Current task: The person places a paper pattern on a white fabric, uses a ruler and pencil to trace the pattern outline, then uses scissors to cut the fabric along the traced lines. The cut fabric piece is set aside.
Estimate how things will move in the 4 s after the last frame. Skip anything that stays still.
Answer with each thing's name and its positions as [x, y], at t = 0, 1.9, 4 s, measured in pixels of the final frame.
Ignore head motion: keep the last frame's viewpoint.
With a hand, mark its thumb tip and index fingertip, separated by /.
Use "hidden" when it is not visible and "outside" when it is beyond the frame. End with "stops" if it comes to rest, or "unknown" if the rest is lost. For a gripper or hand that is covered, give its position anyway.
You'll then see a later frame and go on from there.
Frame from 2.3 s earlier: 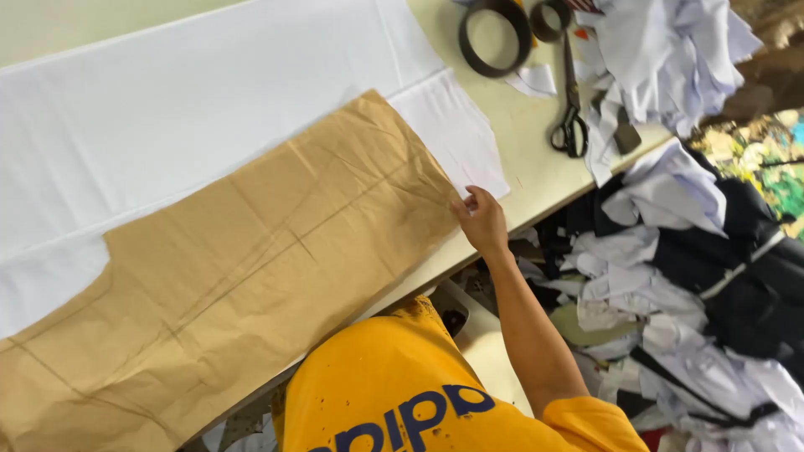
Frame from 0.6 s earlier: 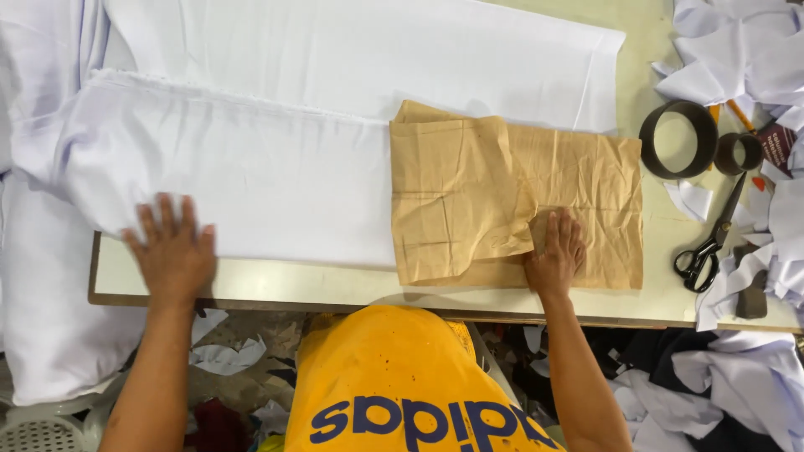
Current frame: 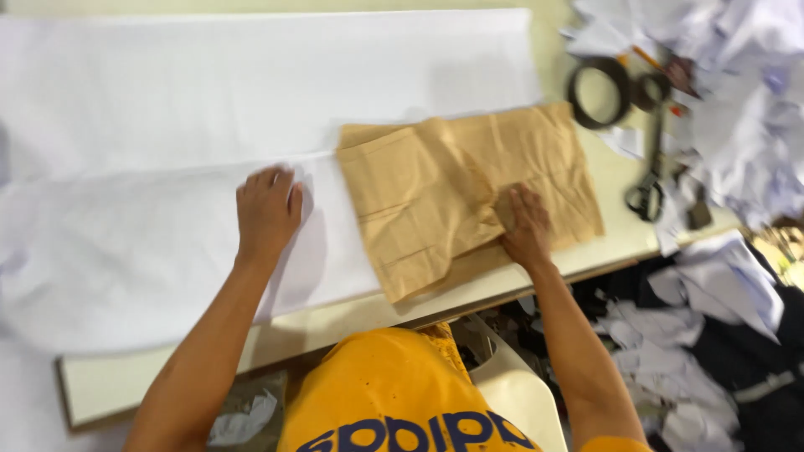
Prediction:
brown paper pattern: [465, 195] [354, 209] [356, 219]
left hand: [307, 188]/[300, 177] [277, 250]/[265, 241] [254, 249]/[233, 239]
right hand: [496, 231]/[514, 189] [582, 215]/[582, 218] [587, 204]/[600, 198]

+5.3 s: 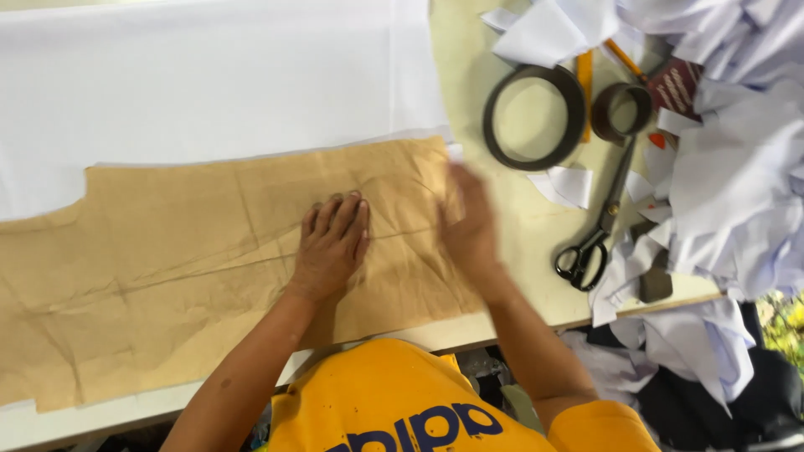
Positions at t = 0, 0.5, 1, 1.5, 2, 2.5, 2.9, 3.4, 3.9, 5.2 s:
brown paper pattern: [201, 270] [201, 270] [242, 248] [232, 250] [230, 250] [197, 287] [197, 287] [180, 284] [197, 261] [200, 253]
left hand: [365, 230]/[366, 203] [368, 232]/[370, 207] [368, 239]/[372, 214] [377, 254]/[378, 211] [376, 254]/[378, 211] [370, 252]/[378, 211] [195, 297]/[177, 258] outside outside [98, 352]/[78, 313]
right hand: [442, 199]/[452, 170] [415, 264]/[427, 232] [485, 301]/[497, 288] [480, 308]/[495, 292] [480, 307]/[494, 290] [378, 238]/[384, 207] [350, 234]/[375, 197] [327, 246]/[357, 202] [335, 242]/[366, 198] [349, 230]/[374, 193]

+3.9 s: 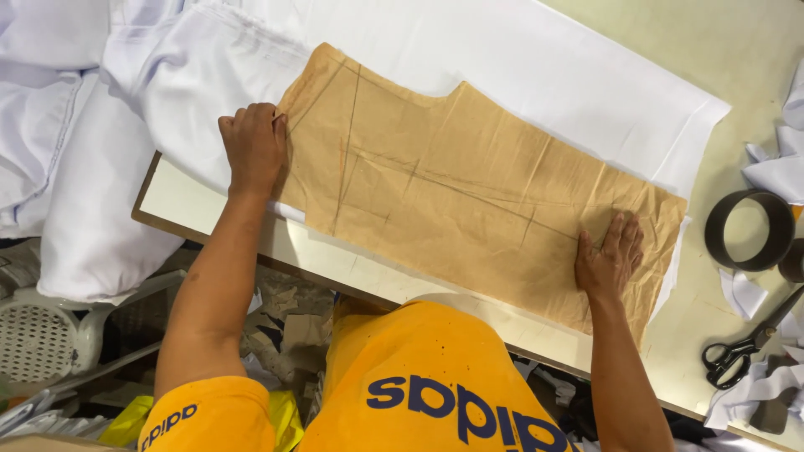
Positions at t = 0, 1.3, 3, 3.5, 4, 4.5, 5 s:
small dark metal ring weight: [799, 261] [799, 261] [797, 251] outside [508, 242] stops
left hand: [282, 116]/[274, 119] [373, 210]/[366, 174] unknown
right hand: [581, 232]/[620, 214] [578, 232]/[622, 214] [780, 262]/[798, 260] [796, 267]/[793, 278] [506, 268]/[514, 261] [629, 279]/[641, 273] [711, 260]/[728, 249]

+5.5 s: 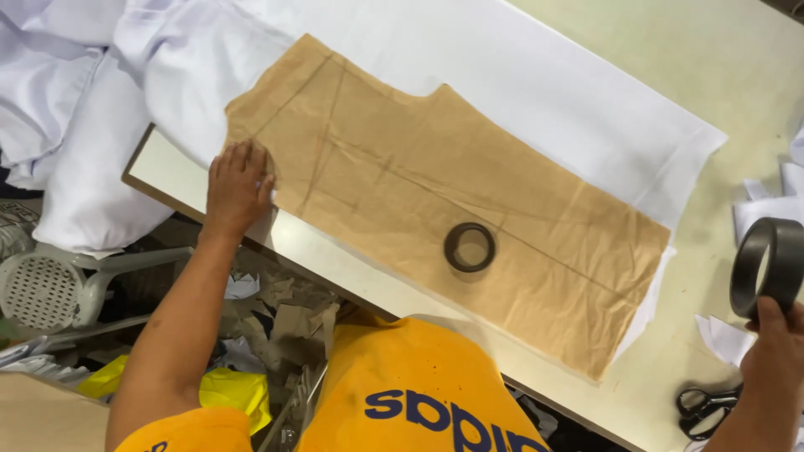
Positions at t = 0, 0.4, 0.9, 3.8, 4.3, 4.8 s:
large dark metal ring weight: [768, 270] [492, 236] [392, 222] stops
yellow ruler: [785, 273] [785, 273] [785, 273] outside [704, 151] [703, 227]
yellow pencil: outside outside outside outside [737, 209] [595, 221]
left hand: [269, 178]/[261, 152] [241, 144]/[222, 121] [240, 137]/[226, 115] unknown
right hand: [766, 300]/[762, 306] [492, 285]/[501, 275] [377, 265]/[377, 258] outside [724, 231]/[718, 218] [629, 316]/[622, 288]

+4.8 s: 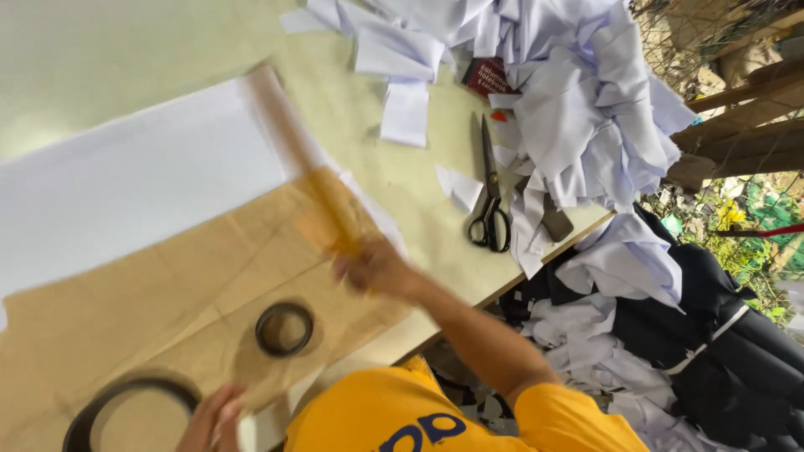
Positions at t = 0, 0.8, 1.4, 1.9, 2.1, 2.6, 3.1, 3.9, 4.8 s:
brown paper pattern: [182, 320] [182, 320] [182, 320] [183, 326] [190, 319] [200, 332] [213, 322] [195, 326] [195, 326]
yellow ruler: [308, 169] outside outside outside outside outside outside outside outside
yellow pencil: [234, 255] outside outside outside outside outside outside outside outside
left hand: [230, 403]/[238, 389] outside outside outside outside outside outside outside outside
right hand: [355, 273]/[330, 261] outside outside outside outside outside/[41, 436] outside [73, 415]/[69, 435] [146, 427]/[164, 404]

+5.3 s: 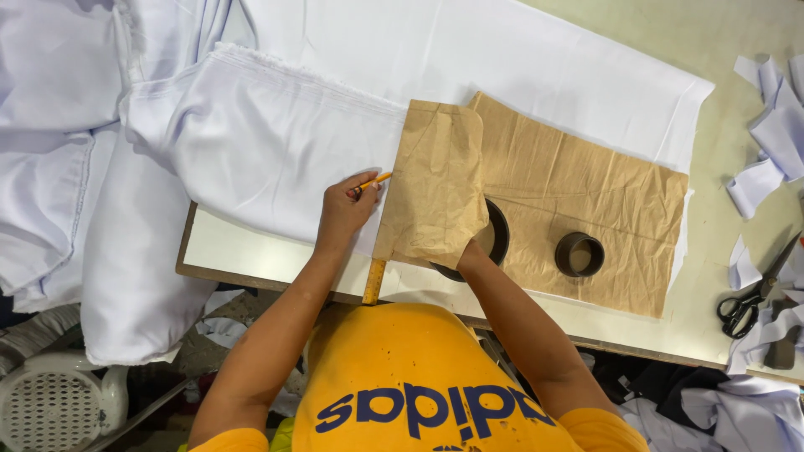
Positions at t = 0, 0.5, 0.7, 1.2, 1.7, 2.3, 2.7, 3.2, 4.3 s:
brown paper pattern: [528, 201] [528, 201] [528, 201] [520, 199] [471, 193] stops
large dark metal ring weight: [471, 237] [471, 237] [471, 237] [471, 237] [471, 237] [471, 237] [471, 237] [471, 237] [484, 265]
yellow ruler: [378, 264] [376, 267] [375, 274] [368, 294] [392, 219] [388, 213] [373, 209] [379, 185] [439, 137]
yellow pencil: [372, 182] [369, 217] [349, 274] [424, 226] [221, 234] [341, 288] [348, 279] hidden hidden
left hand: [376, 188]/[379, 176] [374, 217]/[379, 211] [360, 270]/[362, 268] [442, 246]/[426, 218] [250, 225]/[241, 213] [360, 294]/[350, 283] [376, 290]/[345, 283] [380, 288]/[369, 285] [400, 218]/[387, 221]
right hand: [456, 248]/[458, 230] [417, 269]/[429, 238] [358, 261]/[375, 224] [370, 234]/[393, 187] [387, 236]/[397, 183] [497, 273]/[516, 257] [565, 260]/[573, 244] [562, 288]/[558, 270] [511, 262]/[514, 253]

